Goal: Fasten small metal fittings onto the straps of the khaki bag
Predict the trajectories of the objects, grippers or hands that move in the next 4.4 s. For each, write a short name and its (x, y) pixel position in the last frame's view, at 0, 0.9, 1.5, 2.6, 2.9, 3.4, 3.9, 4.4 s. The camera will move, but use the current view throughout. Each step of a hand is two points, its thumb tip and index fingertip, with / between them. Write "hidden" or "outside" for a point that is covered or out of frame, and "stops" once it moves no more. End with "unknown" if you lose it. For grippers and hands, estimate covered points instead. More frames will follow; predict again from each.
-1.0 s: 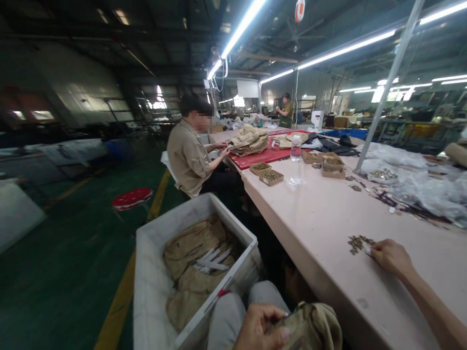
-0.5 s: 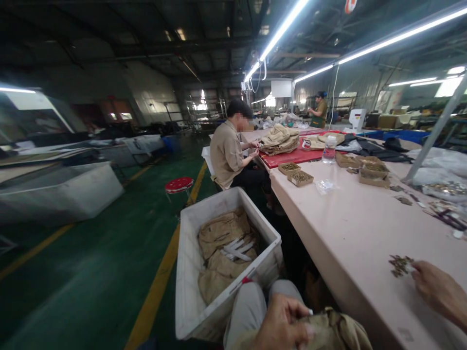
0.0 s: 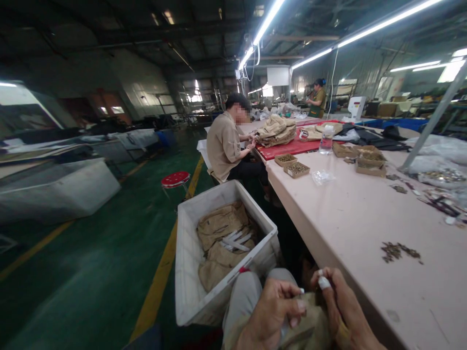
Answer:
khaki bag with white-wrapped handle: (308, 326) outside outside outside outside outside outside outside
small metal fitting: hidden (309, 293) (310, 294) (314, 297) (316, 300) (318, 304) (326, 301) (321, 295)
left hand: (306, 312)/(302, 300) (307, 303)/(307, 297) (313, 306)/(310, 299) (319, 311)/(314, 308) (317, 314)/(311, 308) (314, 315)/(311, 312) (312, 310)/(310, 309) (304, 299)/(307, 304)
right hand: (324, 285)/(319, 285) (324, 303)/(317, 301) (323, 305)/(317, 303) (320, 303)/(322, 304) (320, 308)/(322, 302) (324, 312)/(321, 302) (326, 312)/(324, 301) (325, 298)/(323, 298)

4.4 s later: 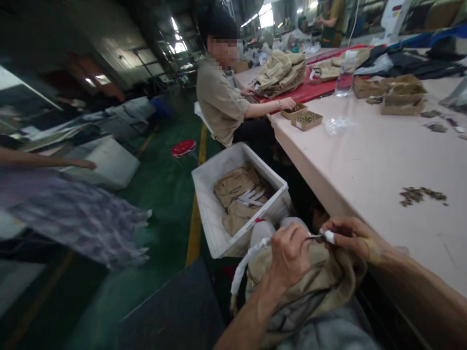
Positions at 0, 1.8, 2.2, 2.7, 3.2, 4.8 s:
khaki bag with white-wrapped handle: (310, 280) (313, 279) (310, 279) (301, 281) (299, 283) hidden
small metal fitting: (323, 236) (331, 237) (336, 236) hidden hidden hidden
small metal fitting: hidden hidden (354, 215) (323, 238) (328, 240) hidden
left hand: (305, 240)/(309, 244) (322, 253)/(320, 247) (323, 251)/(322, 243) (328, 250)/(324, 240) (326, 255)/(327, 250) (241, 293)/(229, 278)

